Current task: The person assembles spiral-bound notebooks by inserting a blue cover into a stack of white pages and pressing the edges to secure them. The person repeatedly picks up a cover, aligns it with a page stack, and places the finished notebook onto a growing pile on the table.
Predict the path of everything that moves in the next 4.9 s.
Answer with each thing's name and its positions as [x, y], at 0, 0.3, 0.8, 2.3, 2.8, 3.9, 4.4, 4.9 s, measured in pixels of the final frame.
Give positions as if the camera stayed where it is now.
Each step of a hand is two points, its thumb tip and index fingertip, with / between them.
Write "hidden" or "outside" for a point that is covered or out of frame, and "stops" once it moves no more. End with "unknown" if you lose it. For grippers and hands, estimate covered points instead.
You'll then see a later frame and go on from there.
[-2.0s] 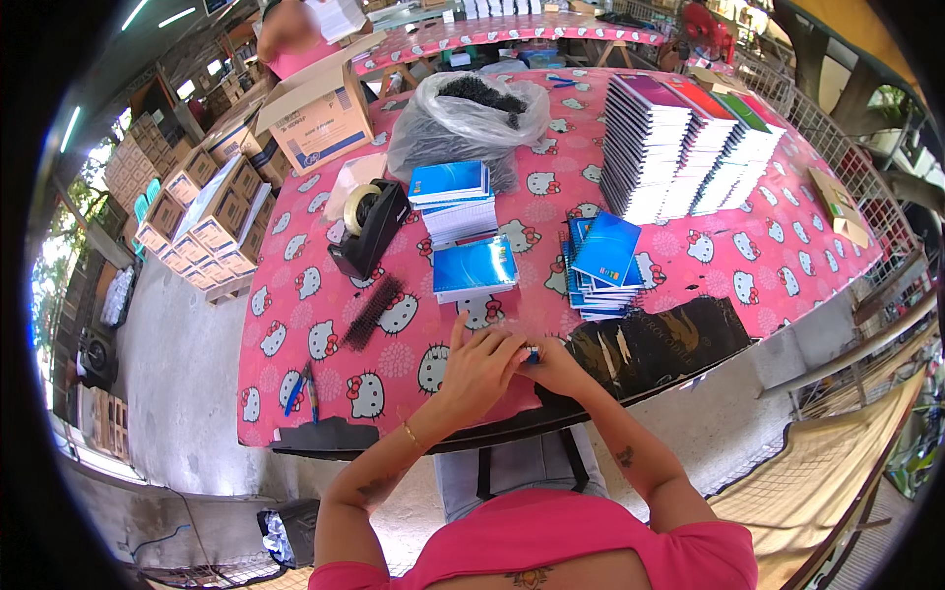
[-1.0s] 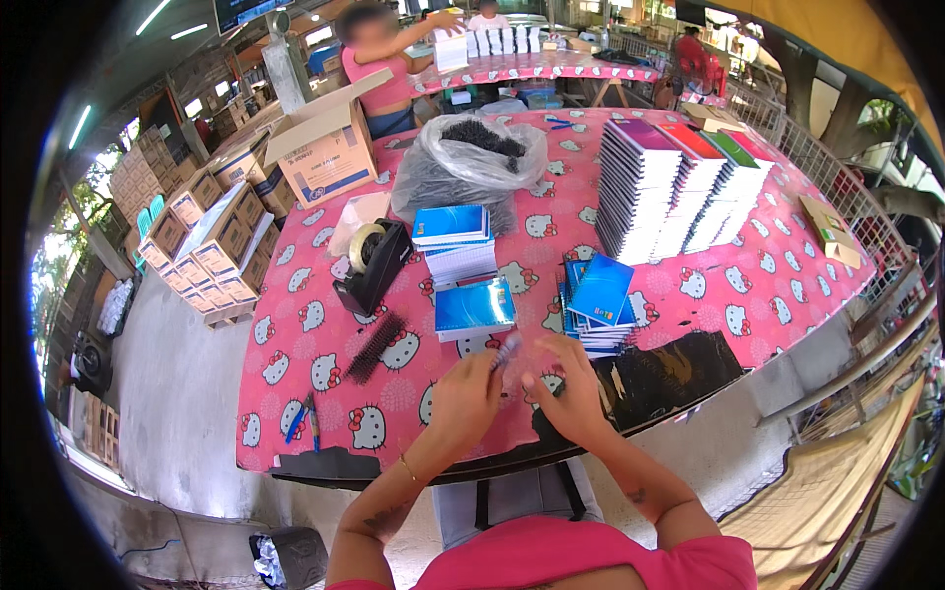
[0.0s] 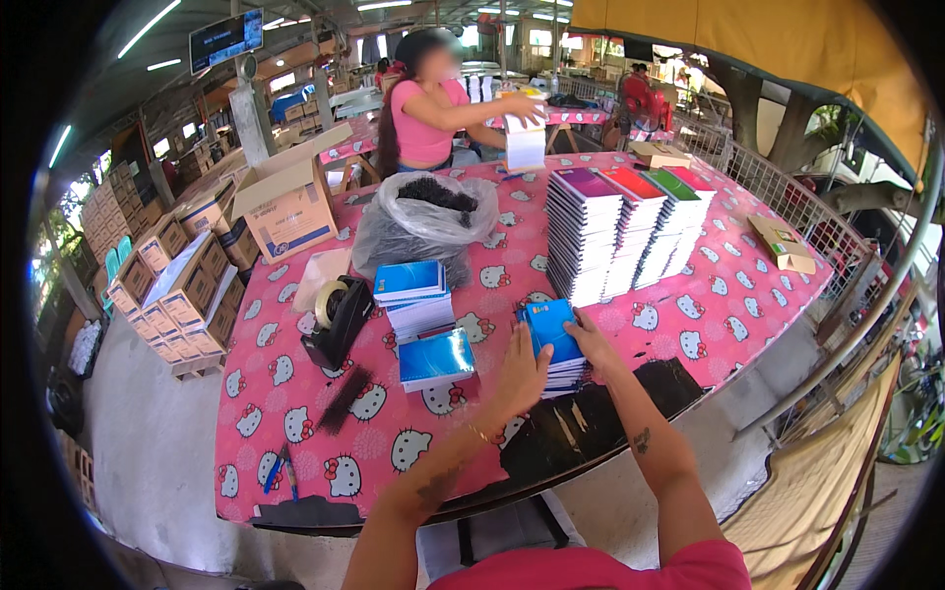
small blue notebook: [436, 357] [436, 357] [434, 351] [464, 425] [471, 429] [469, 432] [471, 436] [472, 445]
black spiral coil: hidden hidden hidden hidden [405, 439] [405, 410] [423, 416] [432, 430]
left hand: [550, 347]/[521, 324] [556, 359]/[525, 337] [439, 386]/[443, 360] [429, 427]/[423, 414] [420, 437]/[417, 420] [457, 450]/[431, 414] [446, 430]/[443, 406] [450, 442]/[449, 428]
right hand: [566, 322]/[570, 309] [567, 322]/[569, 310] [532, 387]/[535, 357] [482, 432]/[474, 416] [487, 435]/[479, 421] [483, 434]/[476, 421] [482, 435]/[475, 421] [486, 443]/[479, 431]

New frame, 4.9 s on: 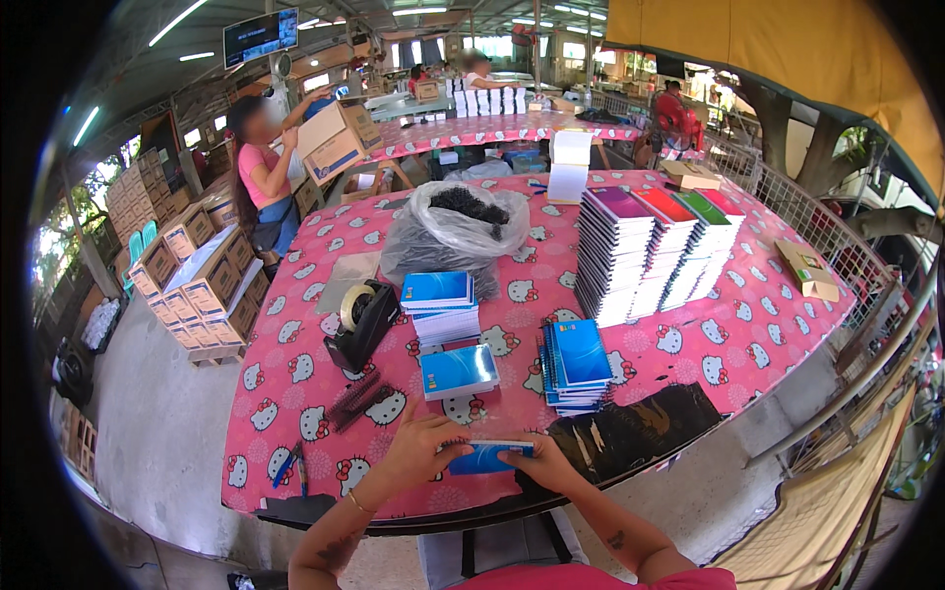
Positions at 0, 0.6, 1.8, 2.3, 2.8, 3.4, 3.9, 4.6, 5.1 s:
small blue notebook: [489, 457] [484, 451] [501, 443] [505, 439] [506, 446] [523, 400] [578, 350] stops
small blue notebook: [458, 369] [458, 369] [458, 369] [458, 369] [458, 369] [458, 369] [457, 365] [497, 444] [494, 444]
black spiral coil: [450, 440] [445, 431] [493, 434] [498, 432] [506, 434] [525, 394] [550, 354] stops
left hand: [467, 452]/[467, 439] [491, 496]/[479, 452] [504, 446]/[502, 427] [510, 437]/[507, 427] [509, 444]/[501, 432] [495, 400]/[493, 378] [451, 398]/[459, 376] [411, 411]/[406, 393] [374, 396]/[370, 391]
right hand: [502, 456]/[496, 444] [491, 453]/[487, 444] [500, 453]/[493, 439] [499, 448]/[494, 434] [525, 439]/[526, 431] [542, 418]/[539, 392] [523, 421]/[536, 373] [510, 445]/[511, 431] [506, 447]/[500, 432]

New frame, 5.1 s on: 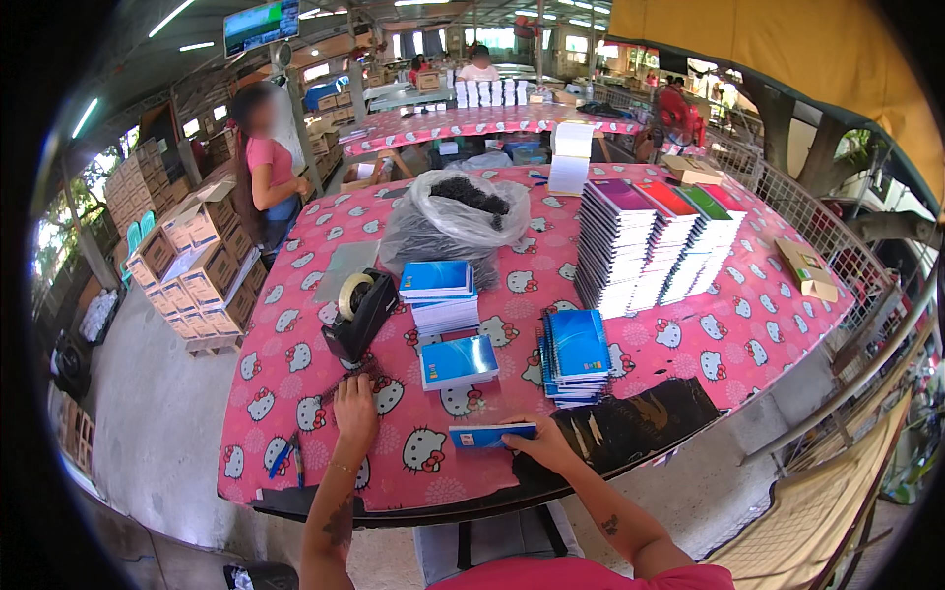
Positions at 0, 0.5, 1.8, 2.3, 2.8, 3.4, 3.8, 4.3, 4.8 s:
black spiral coil: [351, 381] hidden [432, 439] [426, 440] [421, 441] [418, 423] [423, 423] [426, 427] [433, 410]
left hand: [372, 386]/[367, 380] [450, 443]/[449, 433] [442, 439]/[437, 422] [469, 441]/[471, 424] [432, 442]/[431, 431] [441, 432]/[435, 421] [452, 436]/[442, 413] [453, 442]/[447, 433] [472, 466]/[452, 427]
right hand: [504, 438]/[498, 423] [505, 439]/[497, 424] [509, 432]/[505, 413] [504, 441]/[506, 396] [503, 437]/[498, 425] stops

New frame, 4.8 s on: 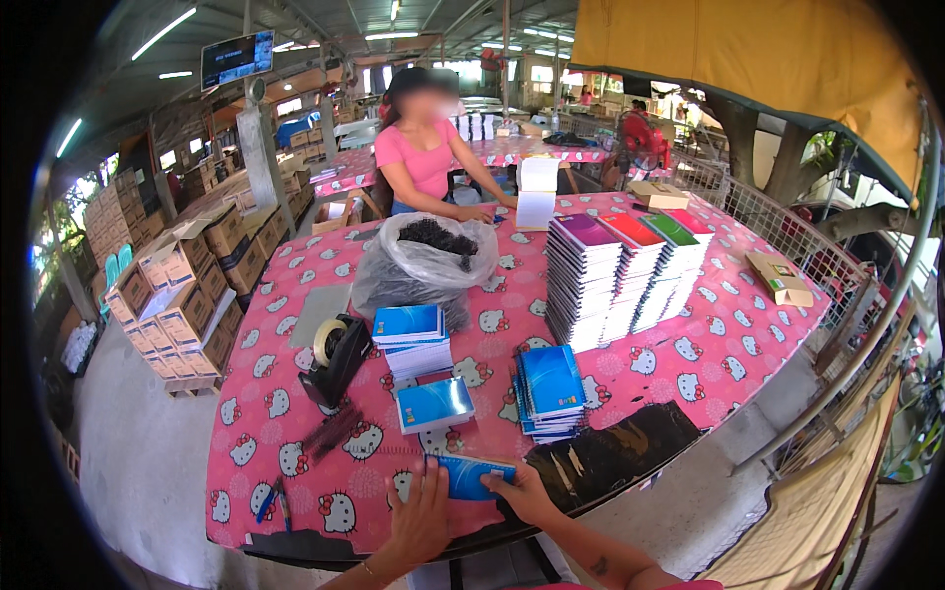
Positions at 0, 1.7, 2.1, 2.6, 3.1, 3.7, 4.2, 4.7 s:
small blue notebook: [471, 476] [467, 496] [468, 492] [468, 488] [469, 487] [459, 485] [464, 478] [474, 484]
black spiral coil: [413, 453] [445, 484] [447, 480] [447, 472] [452, 471] [449, 469] [456, 468] hidden
left hand: [457, 505]/[433, 468] [450, 490]/[446, 482] [451, 490]/[443, 479] [466, 503]/[449, 472] [468, 492]/[452, 466] [486, 511]/[458, 471] [488, 499]/[460, 457] [469, 485]/[466, 475]
right hand: [483, 481]/[477, 464] [475, 495]/[469, 481] stops

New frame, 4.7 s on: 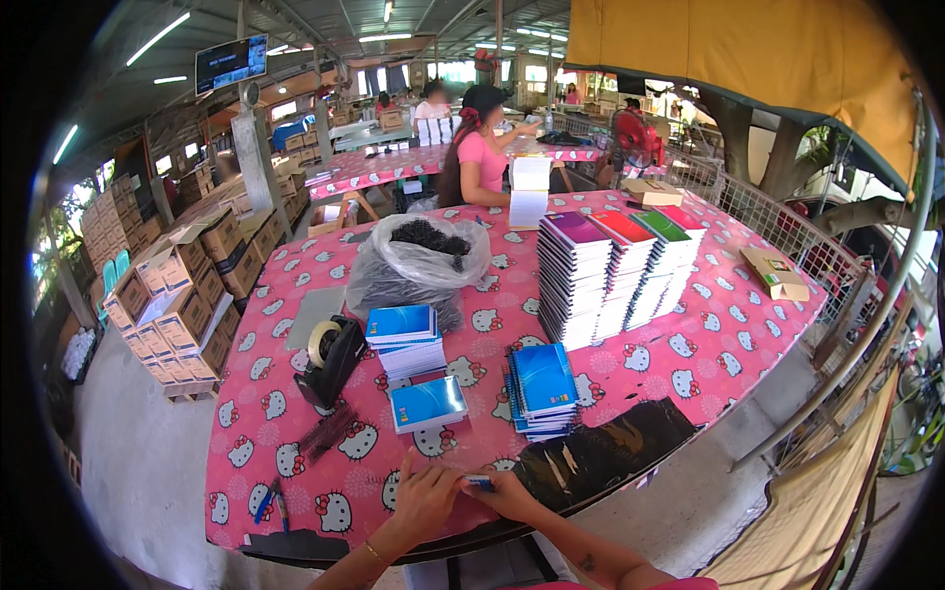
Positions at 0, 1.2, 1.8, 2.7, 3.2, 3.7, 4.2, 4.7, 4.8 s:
small blue notebook: [468, 482] [464, 480] [464, 482] [439, 475] [466, 476] [463, 476] [468, 480] stops
black spiral coil: hidden hidden hidden [436, 465] [445, 468] [445, 469] [470, 466] stops
left hand: [462, 483]/[459, 474] [466, 483]/[457, 475] [467, 487]/[453, 466] [491, 510]/[460, 465] [469, 478]/[465, 465] stops
right hand: [466, 491]/[461, 477] [473, 488]/[468, 480] [472, 490]/[467, 481] [472, 481]/[467, 471] [472, 482]/[467, 470] [476, 483]/[468, 470] [485, 475]/[482, 462] stops

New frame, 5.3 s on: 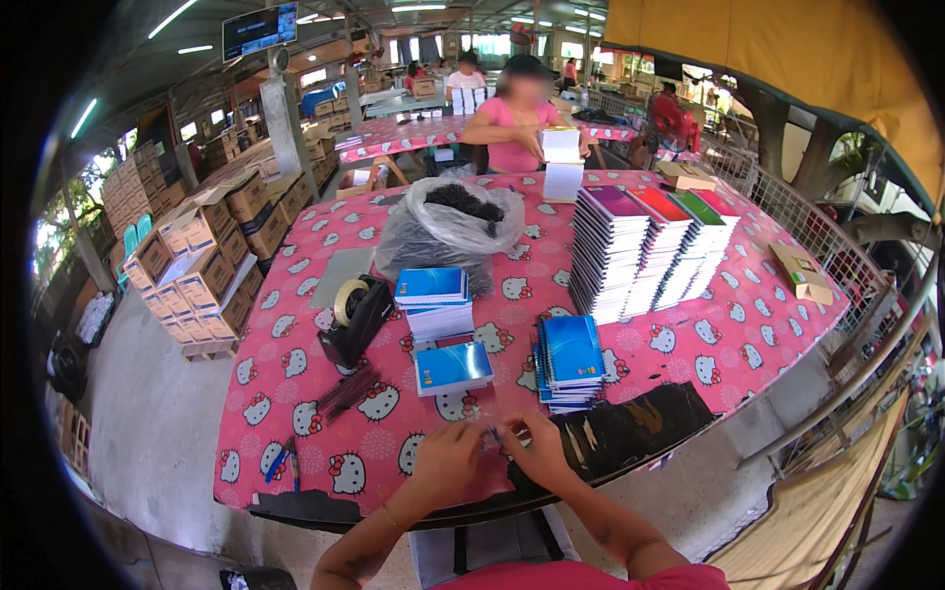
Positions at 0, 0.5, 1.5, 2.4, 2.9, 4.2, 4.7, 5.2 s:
small blue notebook: [484, 437] [573, 345] stops
small blue notebook: [452, 364] [454, 363] [480, 440] [485, 442] [482, 445] stops
black spiral coil: [517, 394] [544, 347] stops
black spiral coil: hidden hidden hidden [344, 388] [349, 387] [414, 448] [422, 440] [427, 425]
left hand: [481, 441]/[483, 425] [459, 388]/[458, 371] [459, 449]/[454, 420] [354, 401]/[347, 381] [357, 404]/[354, 386] [425, 442]/[424, 437] [443, 450]/[438, 436] [451, 450]/[450, 432]
right hand: [500, 434]/[506, 421] [588, 354]/[598, 327] [502, 447]/[495, 430] [495, 448]/[493, 438] stops

